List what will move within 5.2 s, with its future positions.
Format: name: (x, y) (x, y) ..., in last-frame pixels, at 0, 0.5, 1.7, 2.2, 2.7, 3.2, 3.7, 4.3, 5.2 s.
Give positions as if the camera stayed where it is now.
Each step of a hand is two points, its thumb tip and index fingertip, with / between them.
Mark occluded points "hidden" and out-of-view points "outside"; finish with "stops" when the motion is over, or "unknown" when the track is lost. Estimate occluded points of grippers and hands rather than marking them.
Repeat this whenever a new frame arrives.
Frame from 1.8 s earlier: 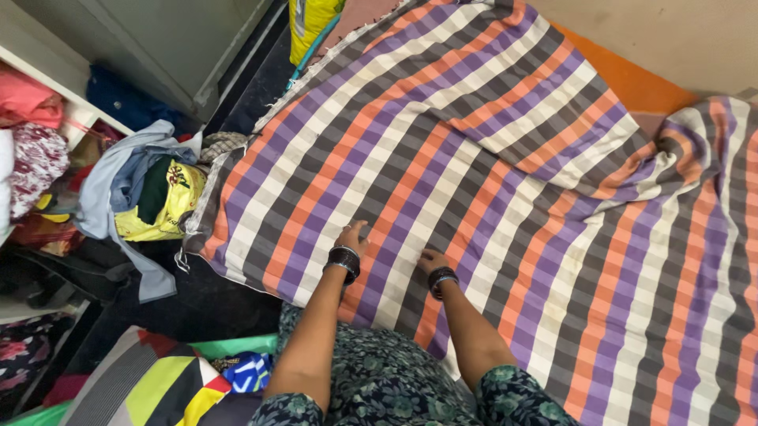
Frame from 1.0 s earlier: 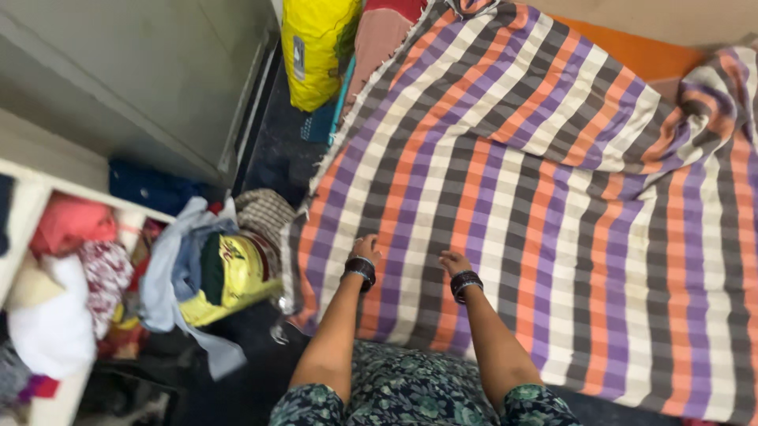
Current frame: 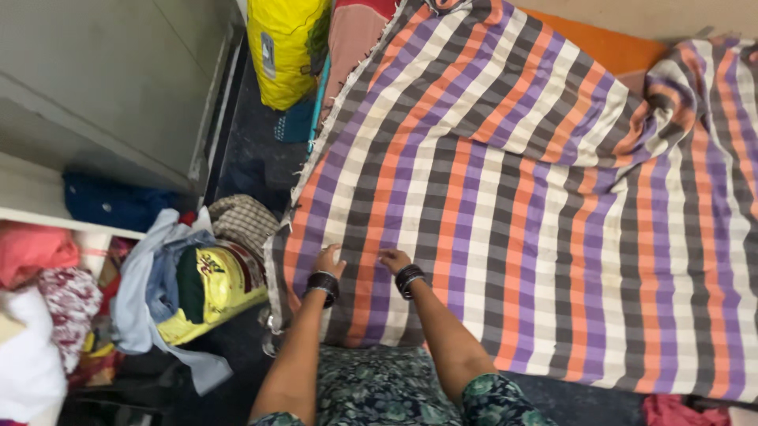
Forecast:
striped checked bedsheet: (539, 201) (539, 201) (539, 201) (539, 201) (539, 201) (539, 201) (539, 201) (485, 201) (522, 221)
left hand: (346, 257)/(341, 237) (334, 243)/(331, 223) (302, 255)/(313, 236) (328, 203)/(344, 189) (361, 147)/(377, 138) (367, 144)/(384, 137) (396, 78)/(408, 71) (428, 34)/(439, 30) (375, 94)/(392, 106)
right hand: (376, 255)/(375, 247) (343, 251)/(346, 242) (304, 258)/(320, 249) (339, 238)/(346, 243) (356, 204)/(359, 213) (365, 194)/(362, 201) (394, 127)/(393, 130) (414, 73)/(414, 81) (411, 72)/(443, 88)

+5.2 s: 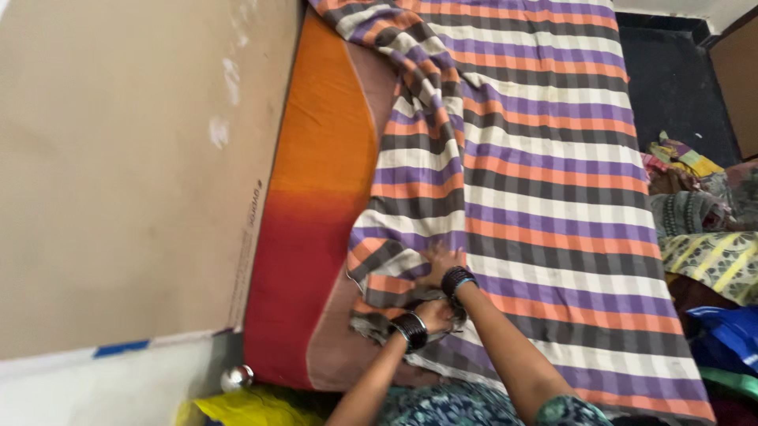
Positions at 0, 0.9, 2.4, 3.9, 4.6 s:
striped checked bedsheet: (521, 166) (526, 174) (511, 157) (419, 176) (410, 167)
left hand: (455, 327)/(456, 305) (462, 247)/(454, 255) (378, 332)/(375, 309) (259, 321)/(255, 322) (253, 332)/(248, 334)
right hand: (415, 286)/(422, 249) (563, 251)/(541, 252) (356, 198)/(362, 195) (264, 329)/(251, 324) (253, 331)/(252, 318)

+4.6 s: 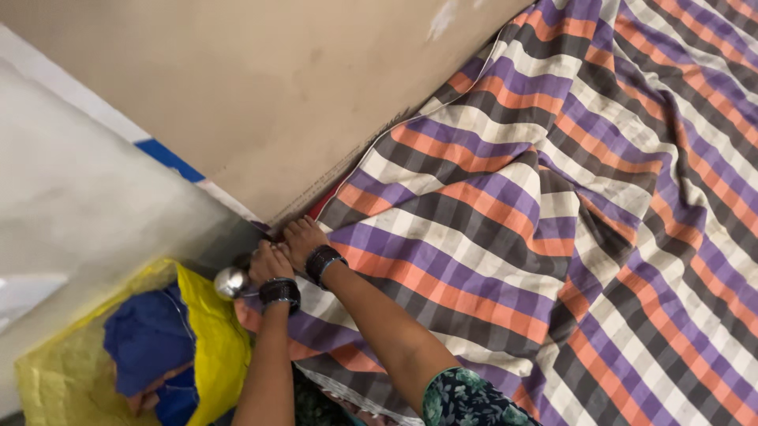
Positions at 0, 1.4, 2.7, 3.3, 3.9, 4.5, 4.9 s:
striped checked bedsheet: (568, 225) (586, 232) (560, 332) (551, 350) (559, 343) (546, 331) (567, 334)
left hand: (276, 246)/(270, 244) (235, 249)/(236, 231) (336, 369)/(345, 357) outside outside outside outside
right hand: (279, 246)/(287, 233) (317, 280)/(320, 250) outside outside outside outside outside

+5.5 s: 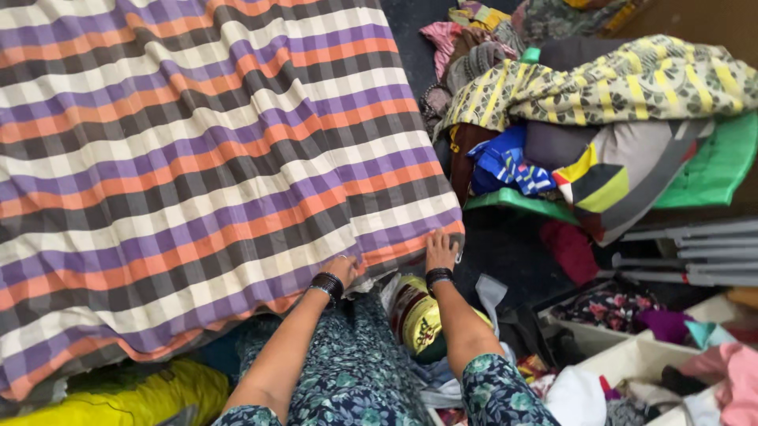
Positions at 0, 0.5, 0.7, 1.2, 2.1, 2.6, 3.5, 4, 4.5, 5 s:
striped checked bedsheet: (207, 166) (227, 159) (214, 155) (200, 130) (267, 131) (271, 135) (250, 125) (235, 106) (240, 95) (258, 89)
left hand: (357, 271)/(356, 267) (387, 267)/(388, 249) (393, 262)/(393, 246) (370, 248)/(367, 231) (438, 218)/(417, 214) (440, 213)/(426, 209) (422, 222)/(395, 214) (379, 171)/(367, 175) (390, 136)/(380, 133) (407, 128)/(396, 126)
right hand: (431, 241)/(431, 229) (527, 235)/(527, 228) (489, 234)/(491, 221) (408, 237)/(402, 217) (455, 198)/(450, 197) (447, 185)/(438, 181) (409, 173)/(394, 161) (375, 95)/(359, 92) (384, 97)/(381, 96) (404, 65)/(400, 64)

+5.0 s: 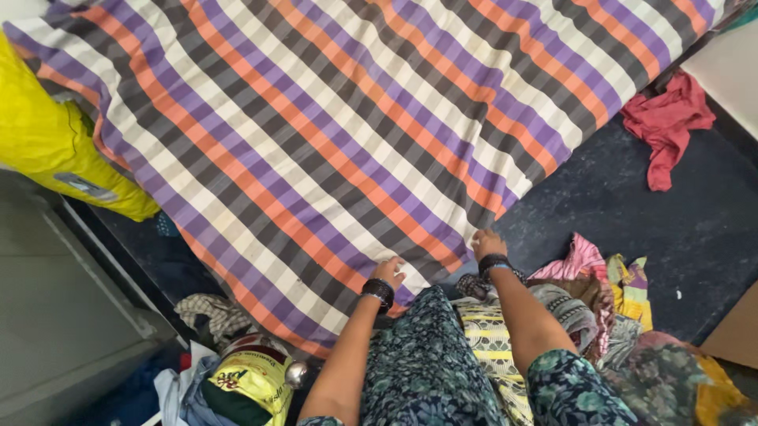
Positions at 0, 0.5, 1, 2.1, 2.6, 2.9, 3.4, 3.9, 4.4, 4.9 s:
striped checked bedsheet: (361, 118) (374, 99) (409, 75) outside outside outside outside outside outside outside
left hand: (405, 274)/(403, 261) (466, 226)/(462, 213) (513, 198)/(505, 185) (596, 95)/(573, 87) (611, 67)/(607, 68) (648, 49)/(641, 46) (648, 21)/(635, 12) outside outside outside
right hand: (470, 240)/(471, 235) (516, 171)/(505, 158) (531, 171)/(526, 170) (647, 46)/(642, 33) outside outside outside outside outside outside

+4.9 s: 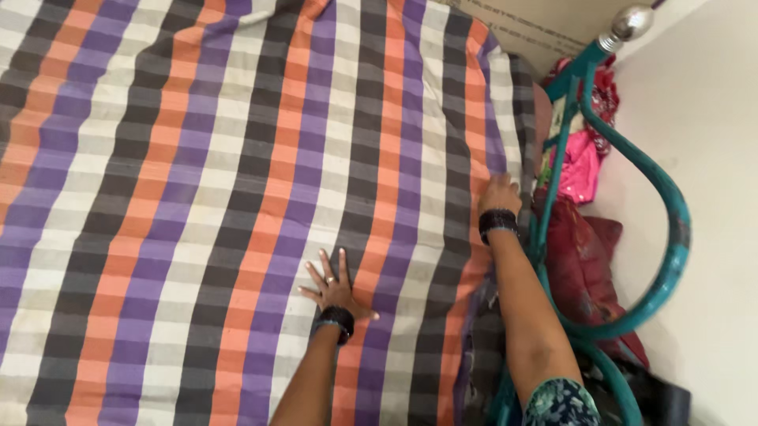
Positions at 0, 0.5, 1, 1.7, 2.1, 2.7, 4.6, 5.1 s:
striped checked bedsheet: (249, 207) (254, 203) (268, 195) (286, 171) (278, 159) (294, 150) (319, 140) (295, 159)
left hand: (378, 322)/(340, 251) (381, 272)/(356, 234) (384, 251)/(377, 230) (423, 224)/(411, 196) stops
right hand: (485, 192)/(496, 181) (527, 162)/(532, 176) (515, 172)/(530, 153) (509, 111)/(515, 109) (515, 116)/(510, 92) (601, 92)/(600, 82) (599, 42)/(631, 33) (489, 123)/(478, 105)

